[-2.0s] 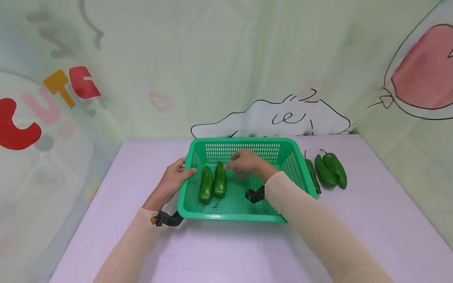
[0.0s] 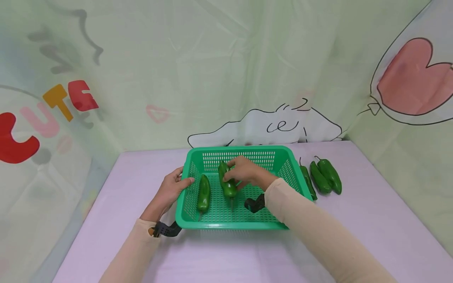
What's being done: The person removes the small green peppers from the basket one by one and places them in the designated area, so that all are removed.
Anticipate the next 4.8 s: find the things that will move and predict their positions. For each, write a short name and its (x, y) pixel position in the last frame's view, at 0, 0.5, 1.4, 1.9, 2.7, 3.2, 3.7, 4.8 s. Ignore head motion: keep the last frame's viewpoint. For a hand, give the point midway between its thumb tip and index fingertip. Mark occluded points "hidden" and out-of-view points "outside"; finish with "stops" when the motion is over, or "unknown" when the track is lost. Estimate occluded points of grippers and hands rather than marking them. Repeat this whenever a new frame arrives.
green pepper: (227, 181) (240, 174) (263, 168) (278, 168) (299, 173) (314, 182) (320, 192) (322, 213)
right hand: (235, 171) (248, 165) (272, 159) (287, 159) (308, 164) (324, 171) (331, 184) (329, 201)

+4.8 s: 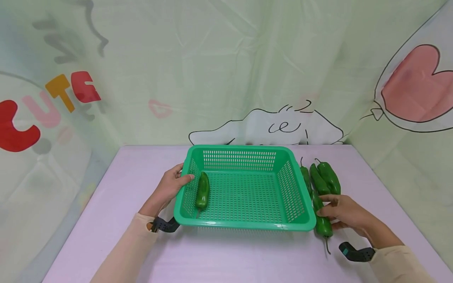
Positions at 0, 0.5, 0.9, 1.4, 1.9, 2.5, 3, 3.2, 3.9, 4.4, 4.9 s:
green pepper: (321, 215) (320, 217) (320, 217) (324, 224) stops
right hand: (328, 204) (327, 206) (328, 206) (334, 190) (304, 158) (243, 160) (227, 164) (224, 167) (213, 185) (211, 189) (211, 184)

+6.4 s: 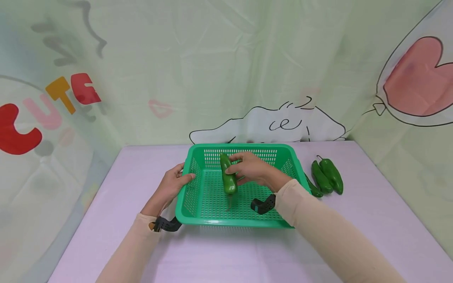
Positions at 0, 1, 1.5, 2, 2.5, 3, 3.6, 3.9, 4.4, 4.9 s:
green pepper: (228, 175) (250, 168) (263, 168) (276, 169) (286, 169) (300, 172) (310, 176) (316, 177) (325, 184) (334, 192)
right hand: (237, 166) (259, 160) (271, 159) (285, 160) (295, 162) (308, 163) (319, 166) (325, 167) (334, 174) (342, 184)

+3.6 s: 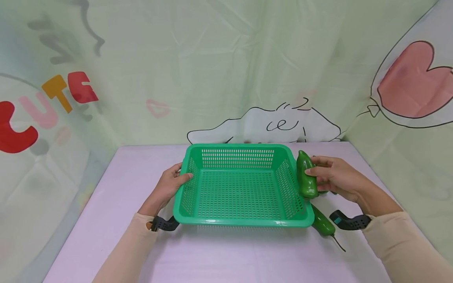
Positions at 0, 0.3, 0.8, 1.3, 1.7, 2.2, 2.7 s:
green pepper: (306, 175) (312, 177) (321, 183) (329, 192) (334, 201) (335, 211) (331, 214)
right hand: (315, 166) (321, 167) (330, 174) (338, 184) (342, 192) (341, 199) (338, 204)

